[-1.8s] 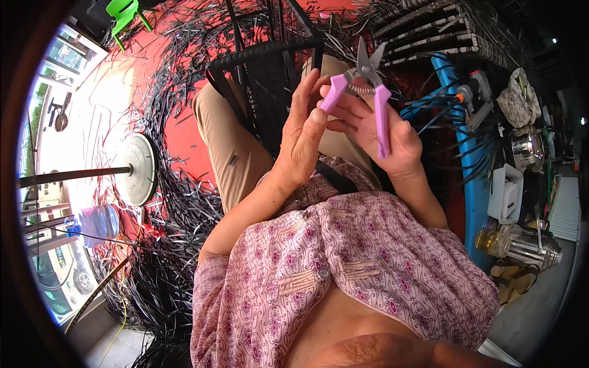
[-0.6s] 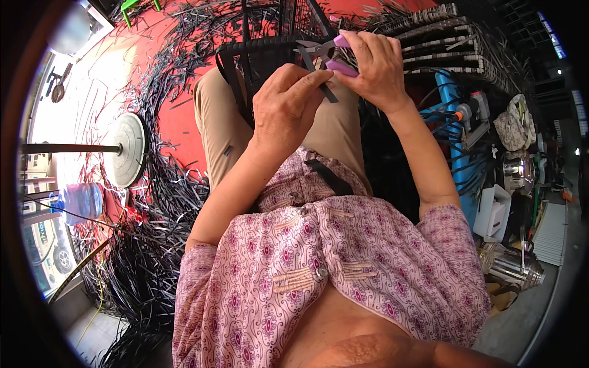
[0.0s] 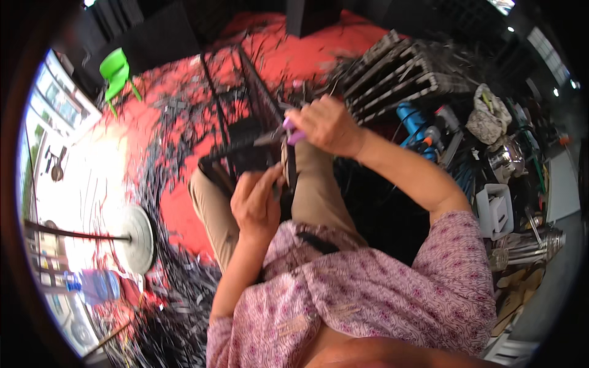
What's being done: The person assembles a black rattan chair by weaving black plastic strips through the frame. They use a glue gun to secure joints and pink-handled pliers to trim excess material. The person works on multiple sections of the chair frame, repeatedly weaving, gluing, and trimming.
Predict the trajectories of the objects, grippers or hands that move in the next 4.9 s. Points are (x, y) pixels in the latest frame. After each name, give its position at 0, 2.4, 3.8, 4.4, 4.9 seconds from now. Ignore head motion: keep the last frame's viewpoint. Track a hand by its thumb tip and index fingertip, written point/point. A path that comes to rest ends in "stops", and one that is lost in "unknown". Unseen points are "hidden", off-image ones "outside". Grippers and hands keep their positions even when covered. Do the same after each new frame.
pink-handled pliers: (283, 132) (463, 165) stops
black rattan chair frame: (248, 133) (237, 155) (262, 168) (266, 168) (260, 157)
right hand: (299, 132)/(292, 114) (263, 185)/(265, 178) (260, 122)/(263, 126) (263, 132)/(269, 133) (262, 134)/(267, 129)

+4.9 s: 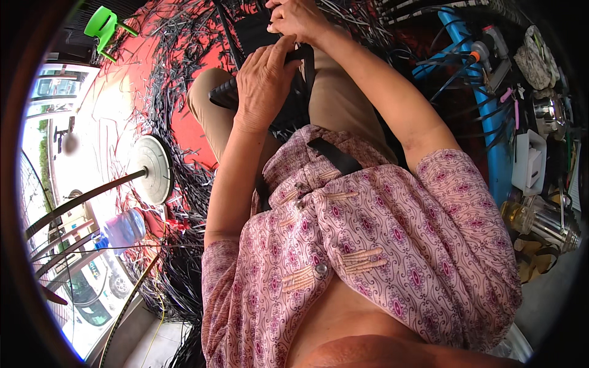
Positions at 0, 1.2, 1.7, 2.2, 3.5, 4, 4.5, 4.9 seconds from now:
black rattan chair frame: (265, 53) (272, 62) (271, 65) (271, 66) (263, 53) (269, 51) stops
black plastic strip: hidden (307, 75) (306, 68) (311, 82) (299, 34) (303, 48) (307, 62) (310, 72)
left hand: (297, 63)/(293, 38) (295, 62)/(284, 25) (295, 62)/(287, 23) (295, 63)/(286, 22) (303, 62)/(275, 21) (302, 62)/(295, 27) (301, 59)/(278, 28) (302, 58)/(283, 28)
right hand: (267, 27)/(274, 22) (304, 82)/(306, 72) (299, 79)/(305, 73) (304, 79)/(308, 81) (295, 46)/(295, 41) (290, 35)/(290, 30) (329, 50)/(334, 27) (312, 80)/(319, 67)

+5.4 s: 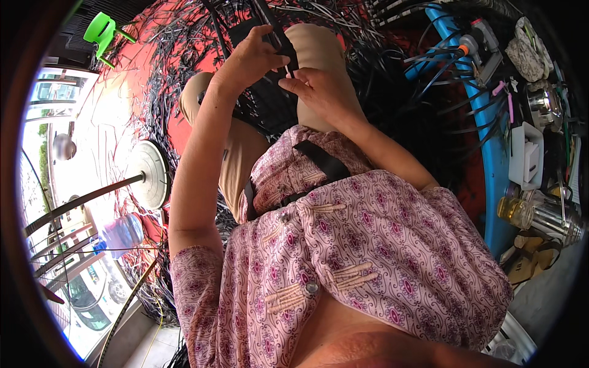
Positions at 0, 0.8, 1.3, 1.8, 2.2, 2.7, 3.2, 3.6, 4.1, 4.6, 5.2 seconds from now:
black plastic strip: (292, 73) (280, 52) (274, 35) (276, 38) (276, 35) hidden hidden hidden (280, 37) stops
left hand: (286, 60)/(269, 30) (290, 59)/(269, 30) (290, 62)/(263, 31) (288, 63)/(281, 39) (290, 63)/(274, 40) (283, 49)/(269, 39) (286, 37)/(284, 49) (289, 23)/(288, 44) (282, 19)/(287, 42) (277, 22)/(279, 45) (286, 39)/(283, 41)
right hand: (283, 86)/(296, 89) (281, 41)/(290, 57) (280, 40)/(281, 34) (278, 36)/(276, 36) (288, 37)/(288, 26) (393, 74)/(399, 63) (385, 83)/(390, 72) (341, 81)/(348, 65) (281, 70)/(294, 48) (284, 57)/(292, 45) (285, 60)/(295, 41)

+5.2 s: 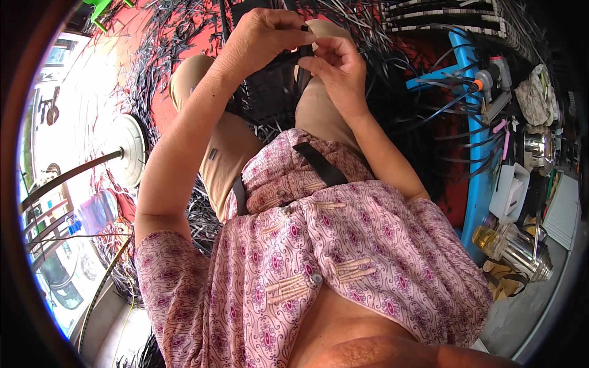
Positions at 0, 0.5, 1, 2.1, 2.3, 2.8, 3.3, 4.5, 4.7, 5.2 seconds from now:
black rattan chair frame: (265, 57) (290, 39) (270, 56) (260, 47) (262, 45) (263, 47) (261, 46) (263, 48) (268, 48) (272, 52)
black plastic strip: (305, 33) (294, 34) (298, 29) (319, 57) (311, 68) (308, 74) (310, 73) (313, 82) (313, 82) (328, 100)
left hand: (307, 37)/(302, 39) (296, 40)/(295, 35) (306, 35)/(303, 37) (285, 71)/(286, 51) (293, 72)/(294, 63) (292, 70)/(294, 63) (293, 71)/(296, 63) (299, 75)/(287, 69) (301, 76)/(291, 68) (299, 78)/(294, 69)
right hand: (301, 62)/(315, 41) (475, 80)/(494, 84) (496, 73)/(511, 78) (315, 61)/(310, 70) (317, 65)/(310, 81) (312, 66)/(309, 80) (315, 63)/(312, 78) (352, 17)/(356, 12) (372, 22)/(369, 19) (327, 105)/(319, 92)

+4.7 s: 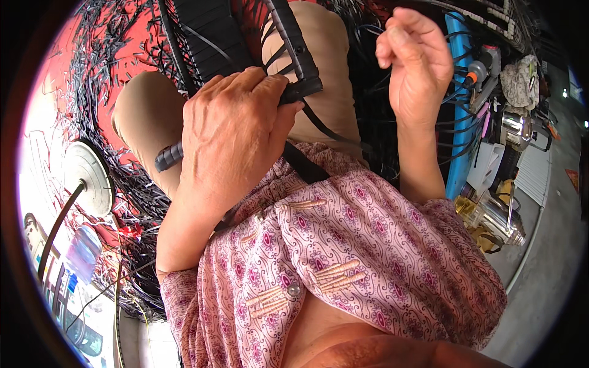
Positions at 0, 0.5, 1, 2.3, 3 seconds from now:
black rattan chair frame: (235, 64) (241, 69) (240, 67) (233, 81) (246, 71)
black plastic strip: (327, 131) (331, 138) (319, 145) (332, 149) (279, 52)
left hand: (290, 105)/(275, 92) (288, 108)/(278, 91) (290, 96)/(274, 72) (283, 97)/(262, 73) (290, 86)/(289, 75)
right hand: (396, 31)/(389, 24) (318, 123)/(311, 115) (293, 148)/(289, 134) (322, 138)/(314, 127) (242, 36)/(238, 35)

